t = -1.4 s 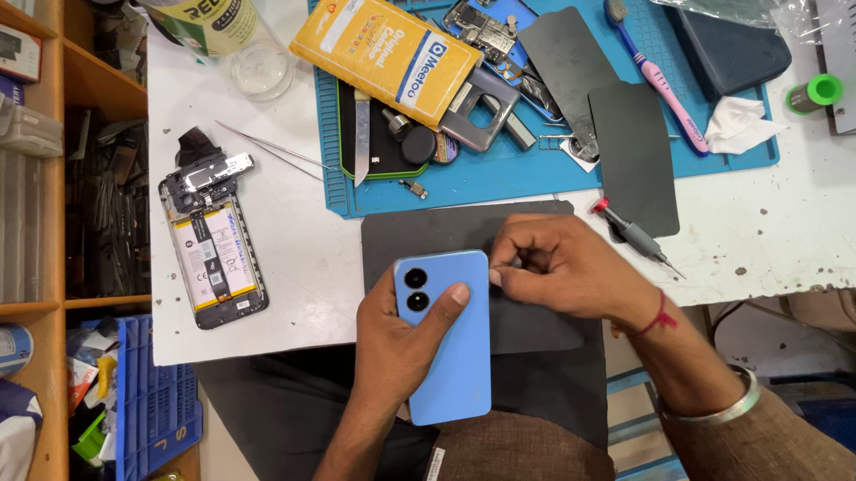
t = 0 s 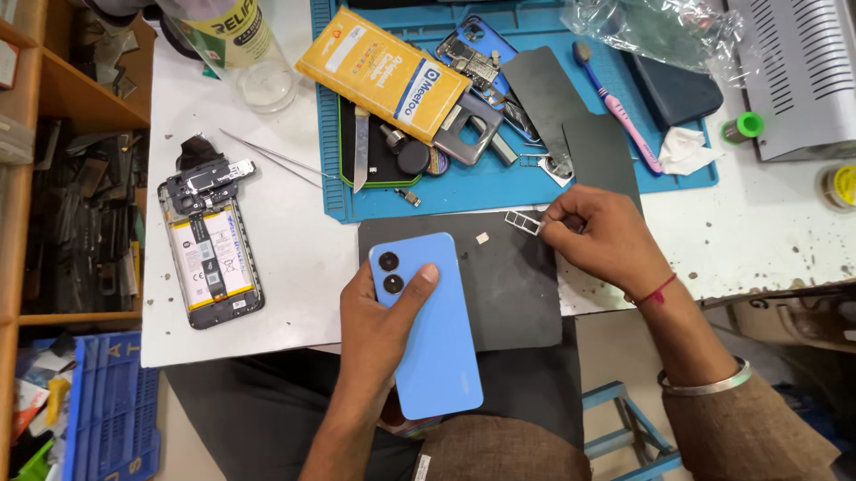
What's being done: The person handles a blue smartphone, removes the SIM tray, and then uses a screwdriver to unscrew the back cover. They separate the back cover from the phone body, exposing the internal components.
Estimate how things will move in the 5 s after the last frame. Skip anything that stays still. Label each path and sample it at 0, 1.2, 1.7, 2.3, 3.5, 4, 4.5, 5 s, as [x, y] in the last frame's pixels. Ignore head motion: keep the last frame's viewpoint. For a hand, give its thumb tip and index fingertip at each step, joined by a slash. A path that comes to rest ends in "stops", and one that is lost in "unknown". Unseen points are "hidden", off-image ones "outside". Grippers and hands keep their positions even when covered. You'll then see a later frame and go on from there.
blue smartphone: [427, 326] [418, 324] [424, 322] [417, 323] [301, 368] [339, 390] [467, 313] [413, 264]
SIM tray: [523, 222] [517, 216] [517, 216] [609, 188] hidden hidden [627, 203] [627, 203]
small SIM card: [481, 238] [629, 198] hidden hidden hidden hidden hidden hidden
left hand: [433, 269]/[427, 261] [425, 267]/[417, 266] [432, 267]/[424, 259] [425, 267]/[416, 259] [333, 367]/[283, 356] [384, 374]/[338, 359] [442, 469]/[365, 314] [446, 300]/[410, 252]
right hand: [547, 227]/[554, 227] [627, 201]/[637, 194] [613, 210]/[618, 199] [620, 195]/[630, 186] [577, 190]/[576, 173] [565, 193]/[564, 174] [519, 306]/[460, 297] [491, 344]/[474, 316]

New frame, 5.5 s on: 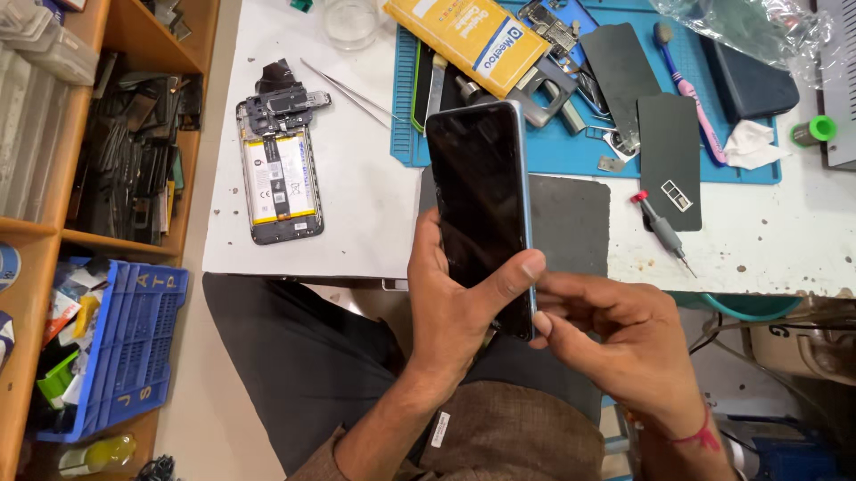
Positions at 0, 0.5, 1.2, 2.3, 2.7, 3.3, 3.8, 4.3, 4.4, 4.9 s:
blue smartphone: [481, 218] [481, 225] [496, 233] [536, 249] [542, 250] [535, 243] [531, 250] [520, 260] [522, 262] [511, 272]
left hand: [535, 258]/[486, 205] [543, 270]/[480, 216] [506, 250]/[484, 226] [533, 275]/[507, 229] [543, 289]/[529, 217] [532, 286]/[569, 184] [530, 299]/[568, 200] [534, 308]/[561, 234] [528, 313]/[558, 242] [512, 321]/[544, 254]
right hand: [544, 323]/[536, 278] [550, 339]/[539, 301] [544, 310]/[581, 190] [621, 222]/[614, 201] [620, 241]/[585, 179] [627, 263]/[610, 214] [604, 271]/[602, 228] [605, 283]/[599, 272] [604, 289]/[602, 274] [599, 310]/[593, 246]

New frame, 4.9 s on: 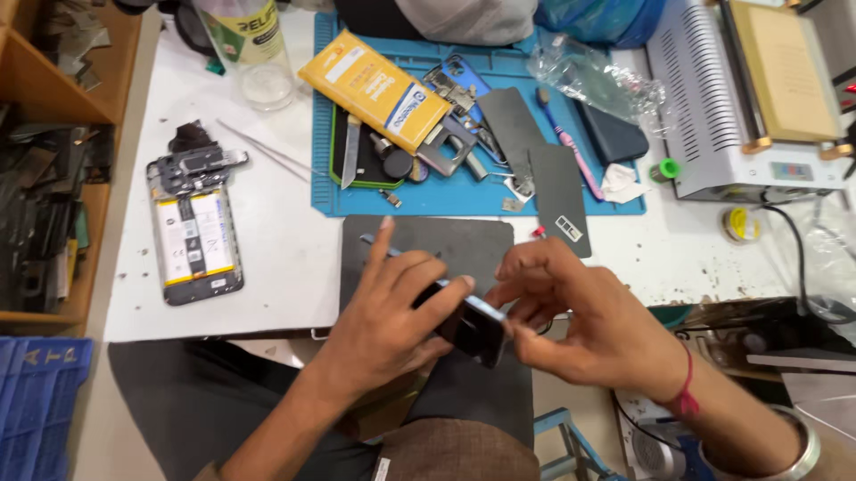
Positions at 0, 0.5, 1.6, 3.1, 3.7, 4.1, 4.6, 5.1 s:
blue smartphone: [441, 302] [440, 295] [436, 292] [440, 285] [441, 279] [449, 289] [466, 293] [470, 276]
left hand: [449, 348]/[468, 283] [466, 335]/[462, 268] [445, 263]/[414, 239] [468, 266]/[380, 214] [433, 242]/[394, 193] [441, 247]/[417, 200] [485, 261]/[448, 204] [513, 278]/[471, 178]
right hand: [519, 329]/[509, 272] [512, 345]/[485, 281] [482, 378]/[486, 327] [494, 360]/[496, 278] [481, 341]/[483, 232] [481, 285]/[481, 198] [511, 240]/[502, 226] [539, 232]/[550, 172]

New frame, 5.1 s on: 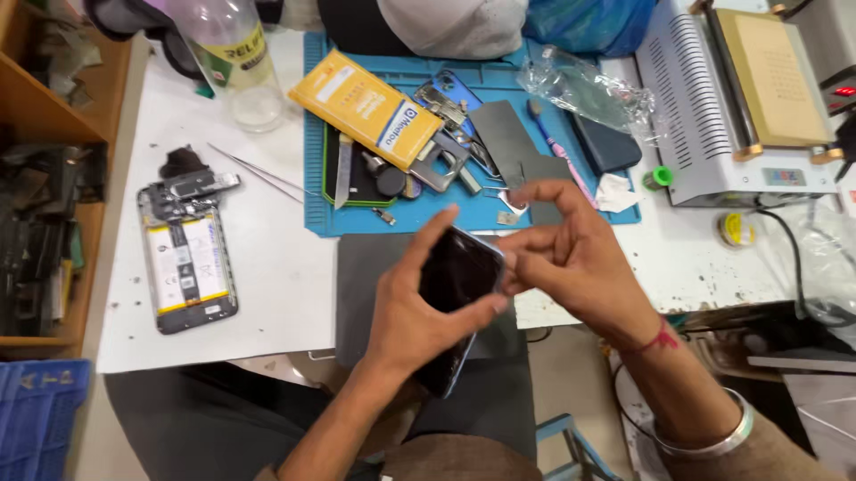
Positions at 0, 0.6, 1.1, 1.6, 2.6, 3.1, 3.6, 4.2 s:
blue smartphone: [457, 305] [383, 287] [414, 286] [382, 262] [426, 286] [400, 280] [413, 274] [425, 269]
left hand: [500, 306]/[453, 207] [379, 232]/[375, 201] [413, 240]/[392, 213] [399, 281]/[378, 233] [442, 345]/[390, 236] [423, 312]/[414, 249] [434, 320]/[382, 237] [445, 320]/[380, 236]
right hand: [523, 257]/[530, 197] [524, 362]/[506, 282] [484, 348]/[470, 300] [452, 331]/[434, 306] [468, 364]/[453, 293] [449, 348]/[452, 286] [461, 344]/[448, 291] [467, 329]/[475, 275]

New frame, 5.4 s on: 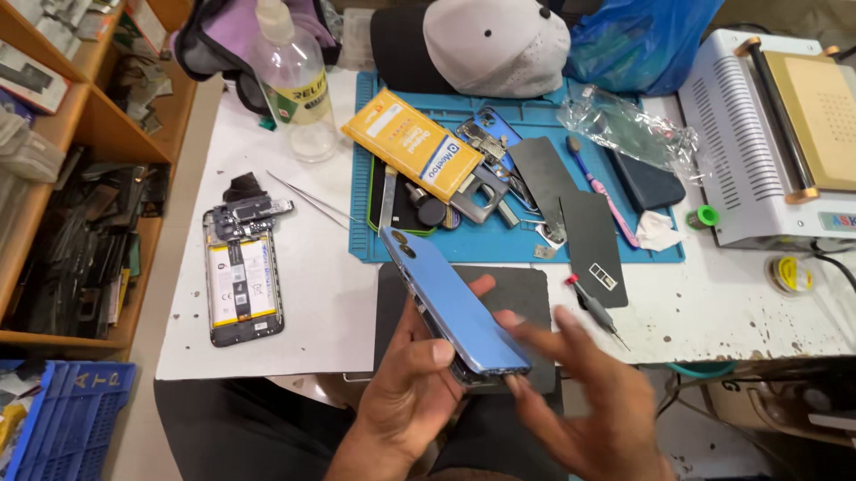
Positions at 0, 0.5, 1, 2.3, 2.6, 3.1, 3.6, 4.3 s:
blue smartphone: [453, 305] [432, 295] [414, 305] [489, 306] [489, 307] [490, 317] [492, 311] [446, 309]
left hand: [446, 350]/[453, 270] [421, 342]/[431, 258] [406, 354]/[418, 259] [490, 388]/[455, 243] [492, 390]/[453, 243] [488, 396]/[457, 251] [508, 384]/[456, 244] [482, 378]/[397, 244]
right hand: [516, 386]/[568, 311] [700, 454]/[687, 435] [586, 452]/[590, 467] [540, 273]/[530, 239] [534, 277]/[527, 246] [536, 286]/[530, 263] [523, 285]/[527, 261] [559, 266]/[559, 254]

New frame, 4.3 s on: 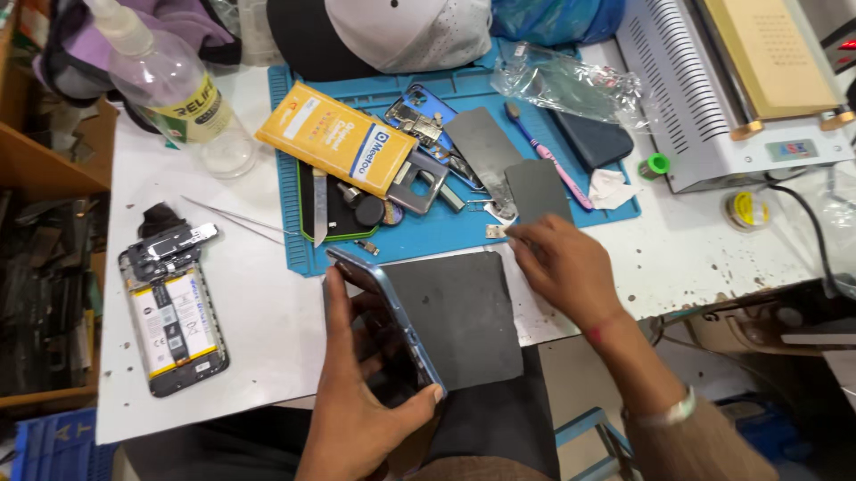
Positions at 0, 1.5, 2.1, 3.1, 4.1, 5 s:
blue smartphone: [388, 327] [431, 311] [424, 309] [455, 300] [439, 312] [428, 319]
small flat metal pry piece: [496, 231] [467, 279] [456, 274] [497, 273] [485, 309] [476, 314]
left hand: [436, 393]/[326, 267] [478, 362]/[360, 277] [474, 354]/[357, 274] [478, 350]/[382, 269] [498, 316]/[398, 271] [487, 316]/[379, 280]
right hand: [515, 248]/[513, 234] [484, 286]/[496, 279] [471, 280]/[486, 276] [512, 274]/[521, 272] [505, 321]/[516, 312] [485, 324]/[498, 314]

